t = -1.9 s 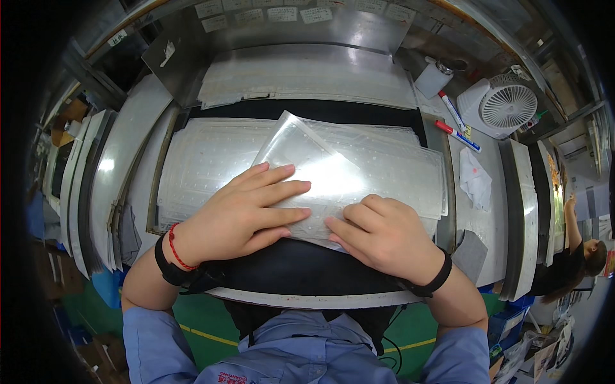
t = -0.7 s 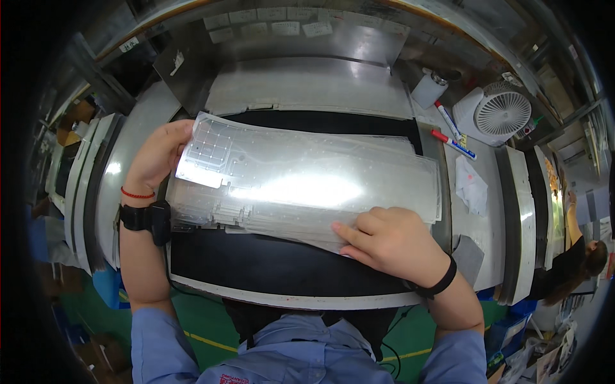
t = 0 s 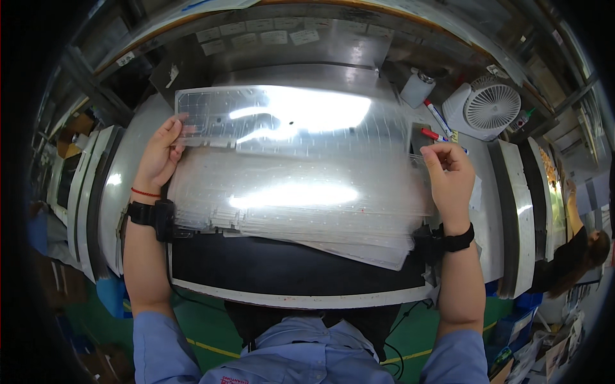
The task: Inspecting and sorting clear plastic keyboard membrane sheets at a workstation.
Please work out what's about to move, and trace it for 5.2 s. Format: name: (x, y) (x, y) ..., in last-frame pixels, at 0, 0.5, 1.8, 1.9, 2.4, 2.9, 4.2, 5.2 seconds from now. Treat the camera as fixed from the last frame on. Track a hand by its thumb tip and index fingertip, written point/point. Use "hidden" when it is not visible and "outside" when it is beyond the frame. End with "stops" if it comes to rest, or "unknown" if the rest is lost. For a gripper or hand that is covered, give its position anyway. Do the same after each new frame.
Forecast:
clear keyboard membrane sheet: (291, 121) (296, 95) hidden hidden hidden hidden hidden hidden
clear keyboard membrane sheet: hidden (308, 179) (302, 134) (302, 135) (276, 212) stops
left hand: (176, 122)/(188, 116) (176, 119)/(188, 113) (178, 124)/(187, 121) (175, 125)/(182, 122) (190, 137)/(189, 139) (194, 137)/(192, 138) (195, 137)/(192, 139) unknown
right hand: (427, 152)/(427, 147) (414, 159)/(416, 155) (432, 150)/(430, 137) (438, 157)/(432, 147) (359, 229)/(357, 222) (350, 233)/(343, 225) (353, 236)/(342, 223) (344, 237)/(333, 214)

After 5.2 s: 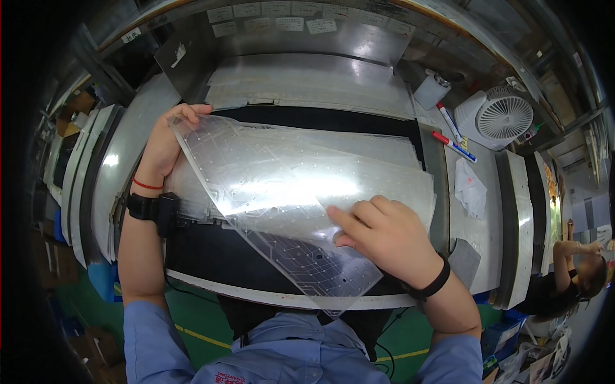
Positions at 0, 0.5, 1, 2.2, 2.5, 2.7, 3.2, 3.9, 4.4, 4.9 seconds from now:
clear keyboard membrane sheet: (276, 209) (274, 210) (258, 197) (296, 80) (296, 80) (296, 80) hidden hidden hidden hidden
clear keyboard membrane sheet: hidden hidden hidden (296, 182) (298, 177) (307, 167) (301, 168) (300, 176) stops
right hand: (348, 238)/(340, 213) (358, 238)/(368, 224) (434, 168)/(439, 167) (417, 172)/(421, 151) (419, 170)/(418, 160) (432, 159)/(431, 151) (428, 159)/(425, 151) (425, 160)/(424, 151) unknown

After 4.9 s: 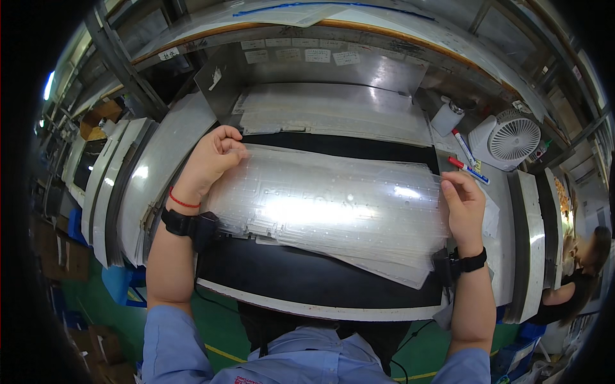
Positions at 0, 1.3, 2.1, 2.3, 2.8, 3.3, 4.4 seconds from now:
clear keyboard membrane sheet: (329, 199) (329, 198) (329, 198) (329, 198) (329, 192) (333, 179) (330, 109)
left hand: (244, 153)/(240, 139) (244, 157)/(241, 139) (243, 157)/(242, 138) (243, 154)/(241, 138) (241, 144)/(238, 134) (235, 132)/(245, 136) (224, 125)/(233, 120)

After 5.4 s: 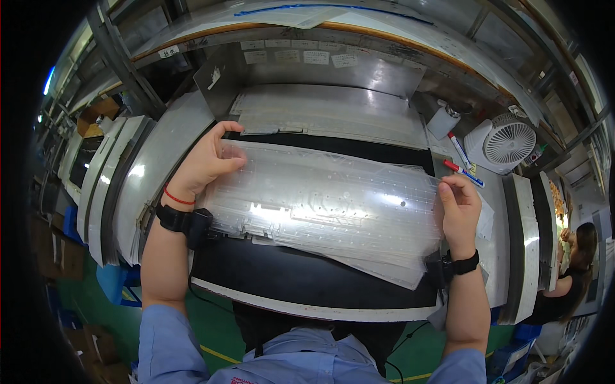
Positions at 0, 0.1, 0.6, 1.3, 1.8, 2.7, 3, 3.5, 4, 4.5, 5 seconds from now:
clear keyboard membrane sheet: (325, 194) (325, 194) (325, 192) (325, 190) (325, 190) (326, 179) (325, 187) (324, 184) (323, 185) (323, 183) (329, 166)
left hand: (244, 162)/(242, 131) (245, 164)/(243, 132) (244, 160)/(239, 132) (242, 156)/(238, 130) (244, 156)/(239, 130) (221, 123)/(234, 132) (245, 146)/(238, 127) (222, 126)/(237, 126) (243, 149)/(239, 130) (242, 144)/(239, 125) (234, 131)/(243, 134)

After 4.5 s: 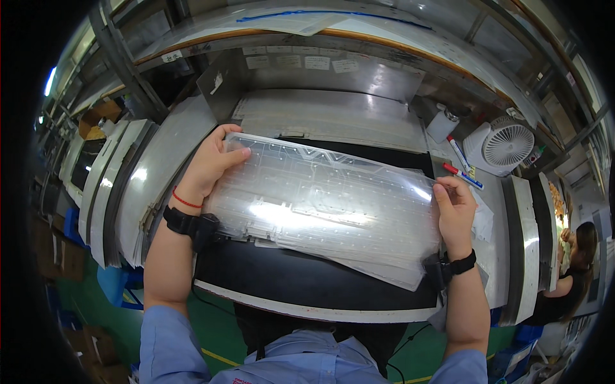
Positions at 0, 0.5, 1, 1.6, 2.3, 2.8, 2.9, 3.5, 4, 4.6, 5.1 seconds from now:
clear keyboard membrane sheet: (325, 187) (331, 170) (329, 117) (329, 117) (329, 117) hidden hidden hidden hidden hidden hidden
left hand: (245, 149)/(242, 130) (236, 136)/(245, 139) (216, 120)/(228, 120) (239, 145)/(242, 148) (263, 207)/(261, 203) (264, 205)/(260, 202) (264, 204)/(260, 202) (264, 207)/(257, 205) (264, 206)/(255, 204) (268, 210)/(257, 201) (265, 194)/(250, 189)
right hand: (436, 188)/(437, 182) (441, 184)/(443, 176) (446, 182)/(445, 175) (429, 200)/(430, 193) (436, 191)/(438, 187) stops

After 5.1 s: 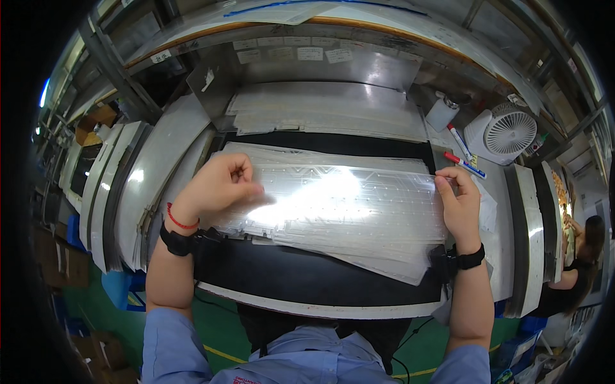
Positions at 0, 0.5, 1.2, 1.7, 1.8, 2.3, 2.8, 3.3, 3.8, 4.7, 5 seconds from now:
clear keyboard membrane sheet: (332, 202) (329, 203) (327, 204) (330, 204) (330, 204) (329, 201) (331, 199) (332, 194) (331, 183) (333, 168) (331, 154)
left hand: (260, 190)/(245, 186) (262, 200)/(256, 179) (257, 203)/(257, 172) (259, 205)/(257, 174) (259, 207)/(257, 174) (243, 157)/(240, 153) (267, 200)/(260, 184) (224, 128)/(234, 131) (231, 134)/(234, 133) (235, 142)/(243, 144) (221, 132)/(229, 132)
right hand: (438, 181)/(439, 177) (437, 180)/(438, 176) (437, 180)/(438, 176) (437, 180)/(438, 176) (437, 179)/(439, 175) (441, 179)/(442, 176) (443, 177)/(443, 174) (447, 176)/(448, 171) (449, 173)/(449, 168) (451, 171)/(450, 167) (456, 167)/(453, 157)

